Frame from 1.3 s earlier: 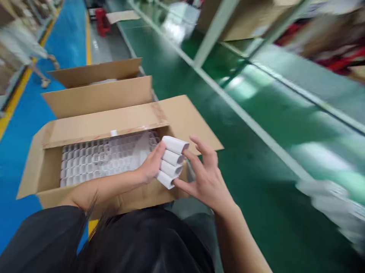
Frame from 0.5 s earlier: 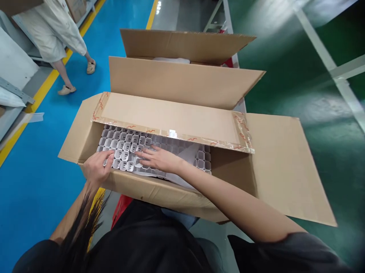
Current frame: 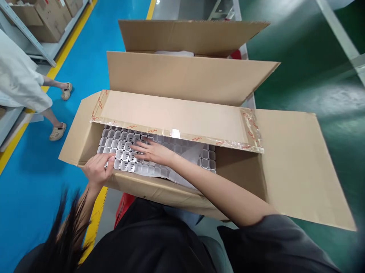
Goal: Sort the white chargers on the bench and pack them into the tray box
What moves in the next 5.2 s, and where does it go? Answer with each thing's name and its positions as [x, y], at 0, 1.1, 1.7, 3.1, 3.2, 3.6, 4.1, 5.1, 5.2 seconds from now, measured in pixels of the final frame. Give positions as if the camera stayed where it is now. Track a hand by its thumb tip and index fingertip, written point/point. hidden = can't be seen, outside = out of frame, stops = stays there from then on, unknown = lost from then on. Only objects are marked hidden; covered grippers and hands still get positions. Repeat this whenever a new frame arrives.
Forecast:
right hand: [144, 155]/[136, 156] [158, 148]/[150, 145] [147, 157]/[148, 155] outside/[267, 246] outside unknown

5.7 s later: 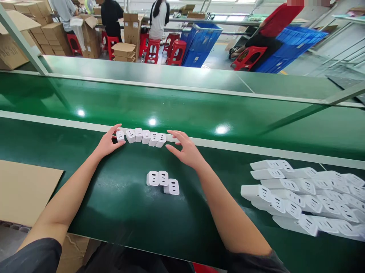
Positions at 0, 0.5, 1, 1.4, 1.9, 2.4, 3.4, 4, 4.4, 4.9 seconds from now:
white charger: [153, 178] [153, 178] [153, 178] [153, 178] [153, 178] [153, 178] [154, 180] [150, 180] [148, 180] [144, 181]
white charger: [172, 187] [172, 187] [172, 187] [172, 187] [172, 187] [172, 187] [172, 187] [161, 179] stops
white charger: [120, 136] [121, 136] [119, 141] [121, 149] [126, 160] [128, 159] hidden hidden hidden hidden
white charger: [131, 136] [131, 135] [126, 143] [128, 152] [128, 169] [128, 170] hidden [133, 184] stops
white charger: [146, 136] [146, 138] [143, 139] [142, 139] [149, 150] [149, 148] [162, 156] [179, 168] [168, 173] [172, 189]
white charger: [153, 139] [153, 140] [151, 141] [151, 141] [160, 148] [158, 149] [164, 147] [168, 150] stops
white charger: [161, 140] [159, 144] [157, 144] hidden hidden hidden hidden [179, 150] stops
left hand: [124, 141]/[121, 125] [131, 142]/[126, 124] [127, 147]/[131, 138] [133, 157]/[127, 134] [125, 170]/[138, 155] [128, 173]/[133, 155] [163, 197]/[166, 171] [163, 187]/[163, 170] [162, 187]/[159, 169] [162, 167]/[160, 153]
right hand: [168, 145]/[166, 132] [149, 144]/[148, 134] [147, 145]/[146, 135] [143, 145]/[143, 131] [152, 155]/[145, 144] [148, 157]/[144, 143] [165, 162]/[156, 153] [182, 177]/[176, 159] [172, 185]/[178, 183] [180, 159]/[177, 148]

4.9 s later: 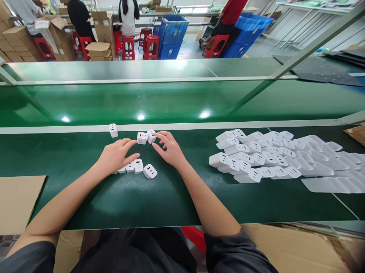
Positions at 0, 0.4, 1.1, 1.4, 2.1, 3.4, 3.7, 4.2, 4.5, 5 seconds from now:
white charger: [113, 130] [113, 130] [113, 130] [113, 130] [89, 160] [97, 168] [94, 166] [111, 139] [120, 137] [120, 137]
white charger: [150, 171] [150, 171] [149, 166] [157, 164] [146, 165] [149, 165] stops
white charger: [142, 138] [147, 141] [160, 164] [167, 162] [155, 163] stops
white charger: [152, 136] [158, 143] [170, 160] [168, 161] [162, 163] [161, 166] [161, 165] hidden hidden hidden
left hand: [138, 153]/[136, 141] [145, 143]/[151, 138] [151, 173]/[154, 159] [136, 149]/[134, 139] [85, 162]/[97, 151] [108, 177]/[107, 153] [98, 173]/[99, 154] [115, 146]/[114, 136] [123, 143]/[121, 129] [118, 173]/[118, 159]
right hand: [154, 144]/[151, 135] [162, 146]/[159, 141] [174, 159]/[159, 158] [171, 168]/[156, 156] [151, 170]/[144, 158] stops

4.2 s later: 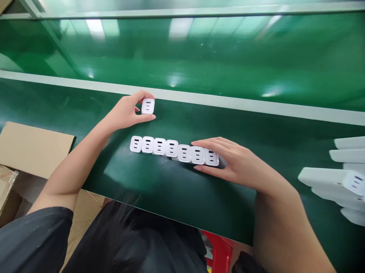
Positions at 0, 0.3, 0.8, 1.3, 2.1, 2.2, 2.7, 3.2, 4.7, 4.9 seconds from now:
white charger: [172, 148] [172, 148] [171, 147] [173, 147] [172, 139] [171, 134] [172, 115] stops
white charger: [184, 153] [184, 153] [184, 152] [184, 151] [182, 145] [182, 141] [186, 114] stops
white charger: [148, 107] [161, 106] stops
white charger: [198, 155] [198, 155] [197, 154] [201, 158] [196, 157] [196, 154] [203, 149] [177, 157] stops
white charger: [212, 157] [212, 158] [213, 157] hidden hidden hidden [219, 157] [190, 163] stops
white charger: hidden hidden hidden [236, 157] [236, 157] [236, 157] hidden hidden [203, 165] [204, 165]
left hand: [152, 117]/[153, 103] [164, 116]/[164, 94] [152, 155]/[154, 136] [150, 156]/[152, 135] [145, 149]/[150, 132] [146, 150]/[151, 132] [154, 157]/[154, 132] [165, 160]/[164, 143] [167, 163]/[172, 145] [167, 163]/[172, 145]
right hand: [196, 165]/[191, 146] [196, 165]/[192, 145] [197, 164]/[193, 145] [182, 172]/[178, 154] [177, 164]/[173, 150] [177, 161]/[174, 145] [223, 142]/[212, 117] [175, 166]/[171, 150] [202, 180]/[196, 156] [203, 176]/[194, 158]

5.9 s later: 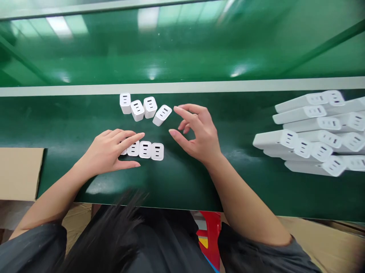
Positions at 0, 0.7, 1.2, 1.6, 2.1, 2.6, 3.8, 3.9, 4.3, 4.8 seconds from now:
white charger: [133, 149] [137, 150] [141, 151] [148, 156] [148, 156] [147, 157] [148, 157] [148, 158] [121, 132] [12, 221]
white charger: [123, 149] [125, 151] [129, 152] [135, 157] [136, 155] [135, 157] [137, 159] [138, 159] [114, 151] [14, 248]
white charger: hidden hidden hidden hidden [125, 158] [125, 160] hidden hidden [113, 165] [31, 257]
white charger: [145, 149] [149, 151] [161, 152] [160, 155] [179, 132] [159, 160] [177, 128] stops
white charger: [157, 152] [159, 149] [170, 121] stops
left hand: [139, 163]/[141, 135] [137, 160]/[136, 141] [140, 160]/[142, 141] [147, 165]/[149, 146] [135, 169]/[142, 141] [141, 167]/[141, 148] [150, 177]/[147, 144] [153, 174]/[150, 146] [91, 117]/[127, 124] outside/[18, 202]
right hand: [170, 132]/[168, 109] [159, 154]/[157, 137] [171, 135]/[175, 111] [152, 164]/[149, 147] [172, 138]/[177, 120] [151, 166]/[147, 146] [163, 148]/[161, 140] [159, 149]/[158, 141] [152, 159]/[147, 143] [25, 243]/[2, 248]

